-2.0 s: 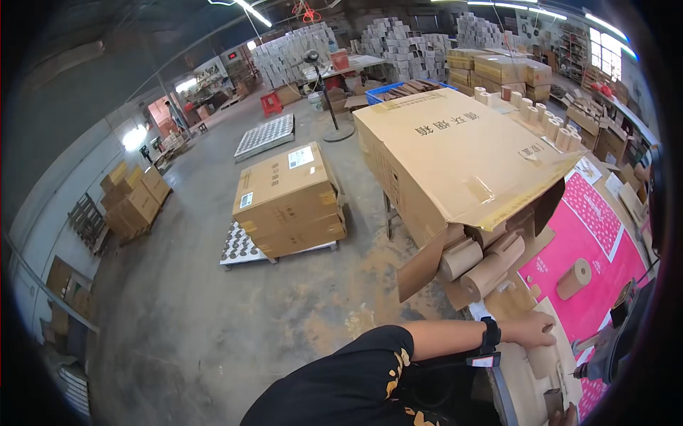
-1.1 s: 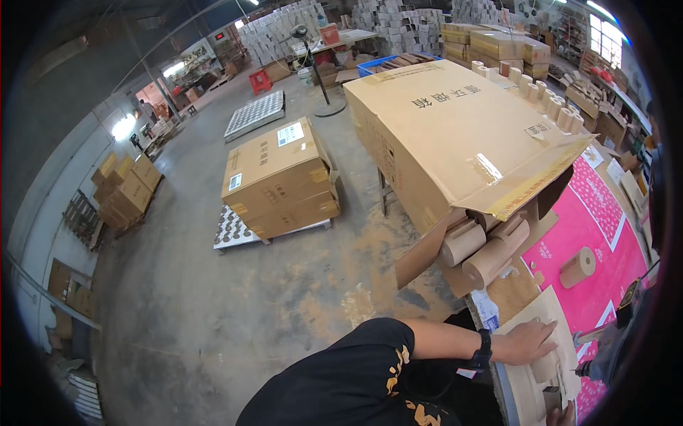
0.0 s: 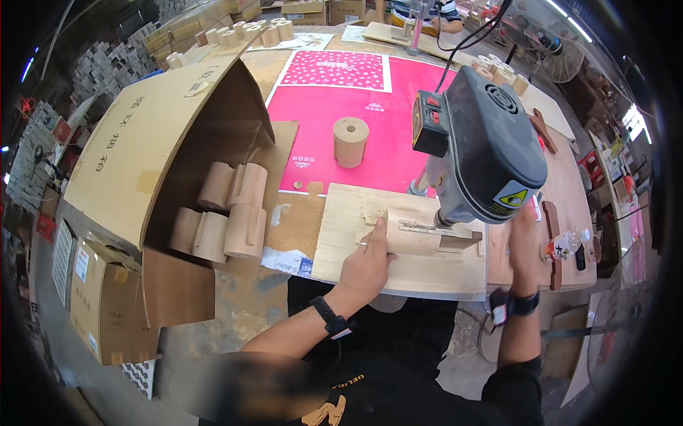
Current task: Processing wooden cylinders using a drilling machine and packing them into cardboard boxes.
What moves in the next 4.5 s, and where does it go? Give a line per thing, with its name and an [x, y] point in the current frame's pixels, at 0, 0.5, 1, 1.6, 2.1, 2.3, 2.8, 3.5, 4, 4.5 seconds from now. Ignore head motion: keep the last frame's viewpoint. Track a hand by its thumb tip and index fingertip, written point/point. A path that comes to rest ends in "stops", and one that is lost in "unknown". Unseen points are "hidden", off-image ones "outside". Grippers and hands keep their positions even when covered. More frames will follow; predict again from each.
grooved wooden cylinder: [412, 233] [411, 233] hidden hidden [397, 241] [368, 255] [365, 229] [412, 235] [400, 234] [390, 230]
drill press lever with red knob: hidden [510, 259] [542, 167] [511, 267] [536, 147] [536, 147] [536, 147] [536, 147] [533, 148] [495, 263]
left hand: [392, 257]/[380, 220] [393, 256]/[379, 218] [388, 253]/[375, 218] [400, 257]/[384, 218] [392, 253]/[381, 214] [364, 266]/[363, 234] [344, 249]/[351, 212] [404, 259]/[378, 208] [390, 257]/[373, 213] [380, 251]/[366, 212]
right hand: [509, 198]/[502, 184] [516, 241]/[501, 246] [523, 152]/[513, 162] [479, 259]/[483, 250] [455, 246]/[454, 232] [453, 259]/[452, 240] [463, 253]/[465, 239] [457, 243]/[463, 225] [533, 147]/[515, 148] [472, 254]/[477, 244]

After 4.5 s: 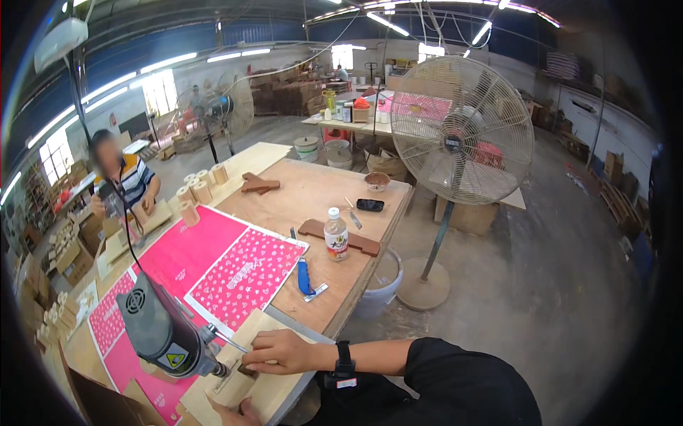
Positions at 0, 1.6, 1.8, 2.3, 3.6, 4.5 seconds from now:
grooved wooden cylinder: [233, 388] [232, 405] [222, 404] [233, 384] [234, 386] [241, 377]
drill press lever with red knob: [258, 359] [191, 278] [191, 278] [191, 278] [241, 343] [239, 341]
left hand: [246, 403]/[210, 395] [244, 418]/[224, 398] [236, 425]/[206, 403] [249, 399]/[204, 391] [251, 401]/[207, 392] [258, 392]/[216, 382]
right hand: [251, 365]/[245, 358] [284, 351]/[272, 340] [280, 346]/[269, 334] [265, 352]/[256, 338] [232, 348]/[224, 341] [230, 348]/[223, 338]

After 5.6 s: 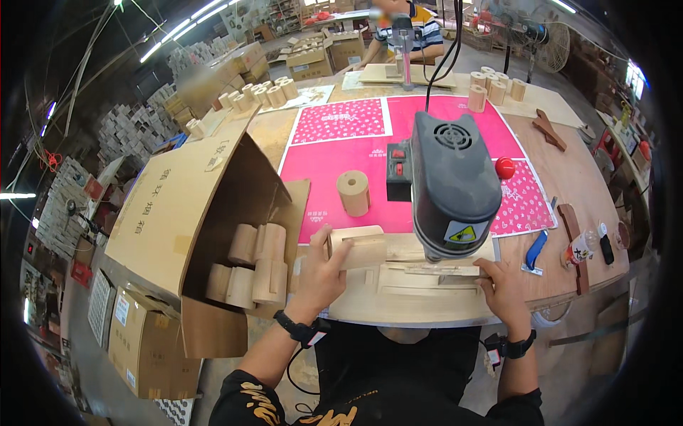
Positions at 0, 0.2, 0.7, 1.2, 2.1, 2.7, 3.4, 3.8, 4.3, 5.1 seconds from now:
grooved wooden cylinder: [359, 247] [348, 226] [356, 173] [356, 171] stops
grooved wooden cylinder: [271, 243] [271, 243] [271, 243] [308, 256] [390, 282] [386, 270] [399, 271] [413, 278] [421, 267] [415, 271]
drill press lever with red knob: [505, 168] [505, 168] [505, 168] [505, 168] [505, 168] [505, 168] hidden hidden hidden [496, 291]
left hand: [338, 264]/[347, 240] [337, 247]/[335, 216] [357, 188]/[345, 166] [278, 236]/[255, 218] [374, 303]/[388, 281] [383, 291]/[353, 248] [397, 291]/[358, 252] [402, 299]/[377, 256] [408, 290]/[385, 256] [398, 292]/[381, 262]
right hand: [482, 283]/[481, 266] [481, 286]/[481, 270] [484, 282]/[484, 265] [466, 276]/[468, 259] [471, 282]/[473, 265] [467, 270]/[471, 254] [484, 272]/[482, 254] [480, 279]/[478, 264] [476, 272]/[478, 255] [483, 285]/[483, 278]

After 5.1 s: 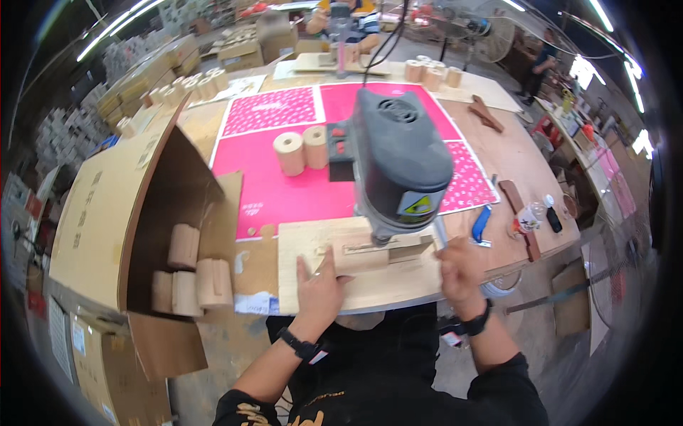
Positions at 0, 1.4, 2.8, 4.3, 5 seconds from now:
grooved wooden cylinder: [361, 256] [367, 252] [362, 261] [365, 253] [380, 253]
drill press lever with red knob: [452, 264] [426, 156] [457, 138] [450, 180] [455, 247]
left hand: [348, 278]/[325, 250] [361, 259]/[341, 213] [357, 284]/[327, 242] [359, 277]/[331, 241] [373, 278]/[345, 236]
right hand: [438, 259]/[437, 253] [439, 159]/[431, 145] [424, 254]/[424, 239] [467, 169]/[451, 177] [444, 249]/[440, 237]

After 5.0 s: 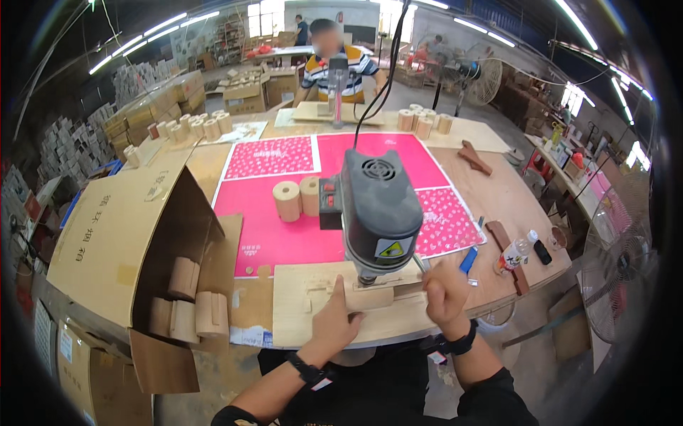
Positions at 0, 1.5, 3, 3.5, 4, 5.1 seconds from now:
grooved wooden cylinder: [368, 294] [352, 293] [367, 295] [367, 289] [297, 309] [290, 231]
drill press lever with red knob: [435, 285] [446, 184] [435, 293] [437, 214] [428, 193] [428, 193]
left hand: [362, 316]/[336, 278] [350, 316]/[319, 283] [361, 315]/[334, 284] [363, 305]/[336, 266] [297, 332]/[291, 302] [298, 222]/[271, 209]
right hand: [422, 287]/[419, 277] [403, 288]/[404, 273] [418, 289]/[422, 286] [431, 213]/[424, 221] [414, 303]/[413, 287] [417, 298]/[419, 286]

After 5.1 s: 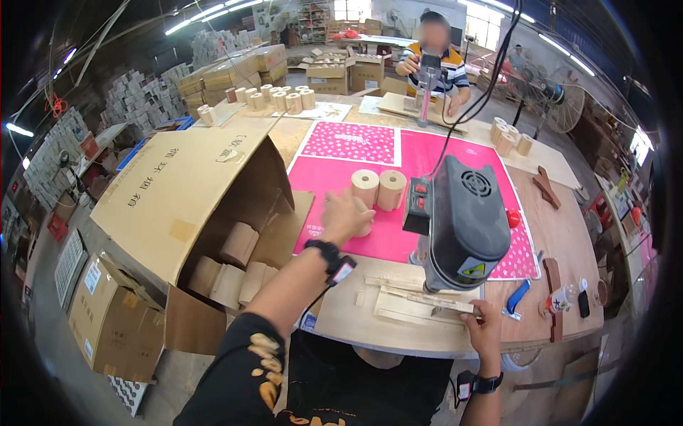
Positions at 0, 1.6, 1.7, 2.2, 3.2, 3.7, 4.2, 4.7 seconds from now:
grooved wooden cylinder: [361, 220] [375, 189] stops
grooved wooden cylinder: [239, 244] [379, 295] [380, 294] [408, 298] [403, 301] [404, 300] [419, 303] [419, 306]
drill press lever with red knob: [513, 218] [513, 218] [513, 218] [513, 218] [506, 295] [513, 238] [465, 319] [502, 214]
left hand: [371, 213]/[346, 194] [375, 299]/[377, 271] [376, 296]/[378, 271] [404, 311]/[388, 273] [386, 315]/[376, 282] [391, 316]/[379, 280] [402, 320]/[392, 286] [414, 307]/[404, 276]
right hand: [464, 317]/[469, 306] [461, 310]/[467, 297] [464, 308]/[469, 295] [464, 311]/[467, 296] [498, 292]/[491, 297] [512, 240]/[499, 247] [455, 316]/[459, 310] [484, 249]/[483, 242]

